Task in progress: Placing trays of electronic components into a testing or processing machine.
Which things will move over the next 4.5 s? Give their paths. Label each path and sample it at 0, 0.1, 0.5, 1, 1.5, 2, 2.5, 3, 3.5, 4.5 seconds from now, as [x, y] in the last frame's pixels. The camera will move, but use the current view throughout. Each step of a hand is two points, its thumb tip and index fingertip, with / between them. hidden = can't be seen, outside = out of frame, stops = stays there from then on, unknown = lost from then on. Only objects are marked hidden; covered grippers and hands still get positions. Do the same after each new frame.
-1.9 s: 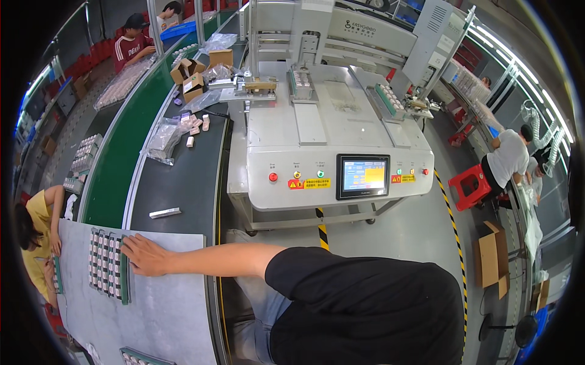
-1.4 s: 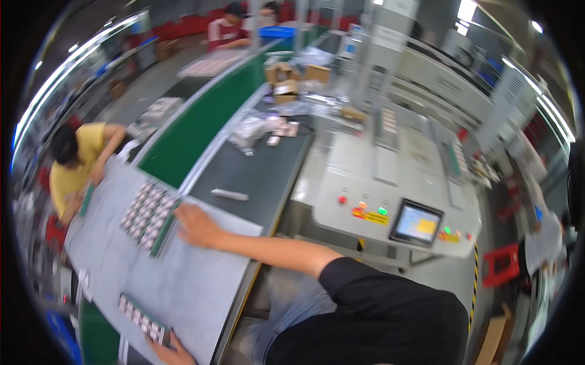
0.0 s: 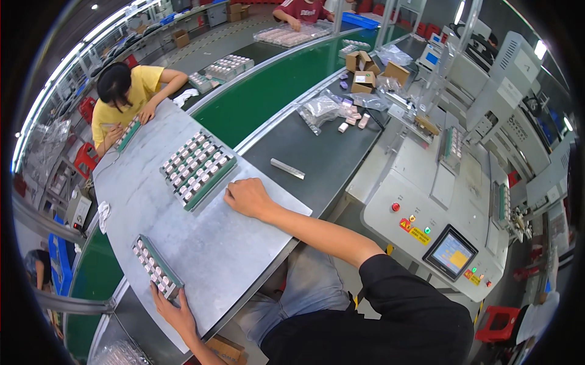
left hand: [180, 292]/[156, 284] [178, 292]/[155, 284] [175, 290]/[153, 283] [174, 291]/[151, 284] [174, 290]/[152, 284] [173, 291]/[151, 284] [213, 291]/[202, 254] [400, 308]/[403, 271] unknown

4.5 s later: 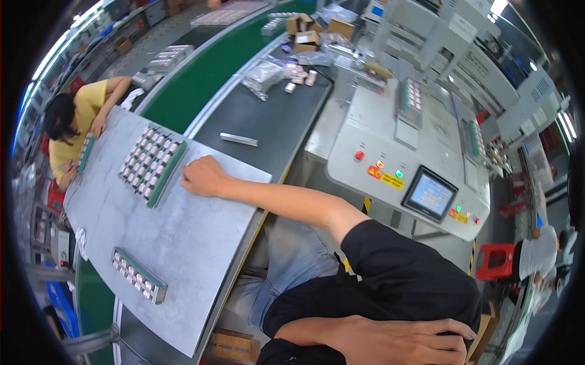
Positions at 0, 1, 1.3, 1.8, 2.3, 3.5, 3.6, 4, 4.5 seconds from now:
green tray of white components: [86, 151] [86, 151] [86, 151] [86, 151] [86, 151] [86, 151] [86, 151] [111, 200] [122, 208]
left hand: outside outside outside outside outside/[459, 362] [99, 263]/[99, 253] [100, 259]/[101, 251] [114, 209]/[101, 223] [141, 225]/[114, 230]

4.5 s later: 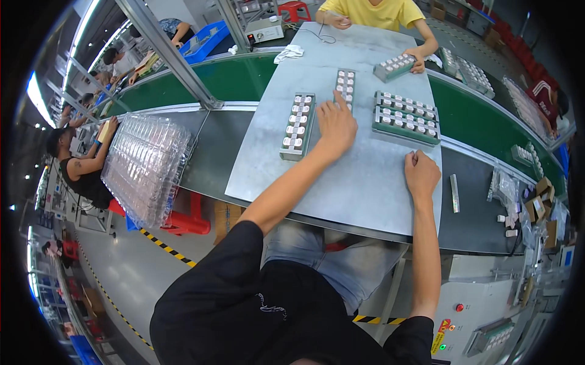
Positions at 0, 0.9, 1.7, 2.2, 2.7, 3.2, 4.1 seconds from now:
green tray of white components: [298, 126] [292, 127] [272, 121] stops
green tray of white components: [345, 89] [314, 129] [294, 124] stops
green tray of white components: [522, 155] [522, 155] [522, 155] [522, 155] [522, 155] [522, 155] [504, 140]
left hand: [346, 117]/[330, 90] [293, 169]/[273, 120] [277, 159]/[257, 115] [269, 156]/[254, 116] [264, 153]/[254, 114] [258, 165]/[242, 134] [350, 197]/[351, 198]
right hand: [410, 153]/[413, 162] [313, 170]/[335, 119] [284, 161]/[309, 121] [281, 158]/[306, 123] [278, 156]/[302, 123] [308, 177]/[326, 152] [488, 133]/[511, 150]

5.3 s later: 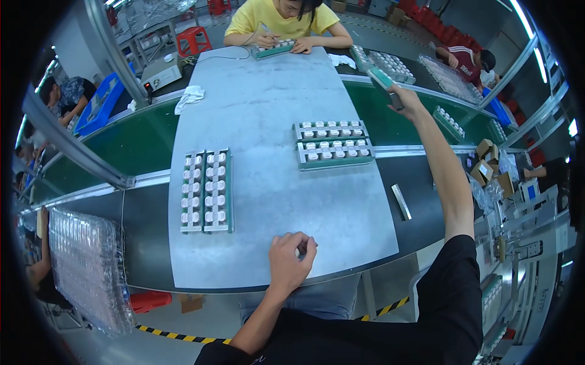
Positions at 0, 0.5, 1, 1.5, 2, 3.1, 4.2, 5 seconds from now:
green tray of white components: [218, 190] [218, 190] [218, 190] [218, 190] [218, 190] [218, 190] [218, 190] [239, 179]
green tray of white components: [385, 88] [318, 101] [315, 102] [319, 111] [330, 118] stops
green tray of white components: [491, 297] [491, 297] [491, 297] [491, 297] [491, 297] [489, 295] [236, 224] [147, 128]
left hand: [313, 241]/[310, 249] [315, 241]/[312, 248] [315, 240]/[315, 248] [312, 240]/[313, 247] [303, 237]/[306, 243] [296, 229]/[296, 236] [249, 241]/[246, 218] [155, 127]/[146, 132]
right hand: [388, 89]/[390, 91] [346, 119]/[336, 86] [344, 109]/[326, 92] [336, 108]/[330, 105] [349, 108]/[349, 100] [477, 297]/[483, 307] [256, 311]/[283, 252] [239, 219]/[267, 178]

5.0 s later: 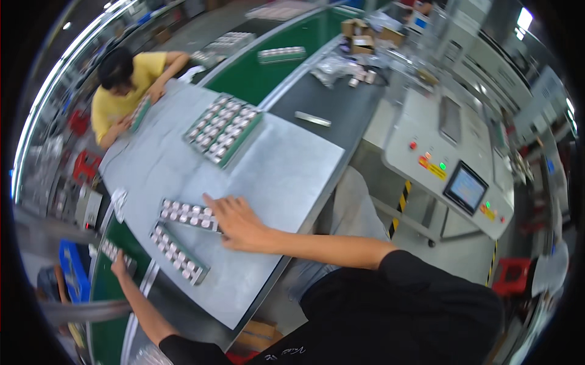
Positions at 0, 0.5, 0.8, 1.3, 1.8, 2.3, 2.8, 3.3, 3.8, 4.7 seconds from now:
green tray of white components: [194, 215] [172, 221] [253, 214] [461, 117] [457, 115] [455, 113] stops
green tray of white components: [117, 255] [106, 271] [111, 269] [126, 265] stops
green tray of white components: [140, 112] [140, 112] [140, 112] [140, 112] [140, 112] [140, 112] [140, 112] [140, 112] [140, 112] [166, 170]
left hand: [121, 250]/[121, 261] [112, 250]/[109, 266] [103, 209]/[93, 218] [197, 153]/[184, 152] [194, 164]/[184, 165] [195, 164]/[187, 165] [193, 165]/[186, 165] [193, 166]/[185, 166] [207, 163]/[197, 163] [183, 180]/[155, 191]
right hand: [221, 241]/[207, 195] [197, 228]/[194, 202] [263, 238]/[266, 210] [455, 132]/[462, 134] [449, 123]/[468, 122] [448, 135]/[467, 116] [436, 158]/[453, 146] [445, 171]/[456, 162] [414, 151]/[420, 144] [265, 134]/[269, 112]

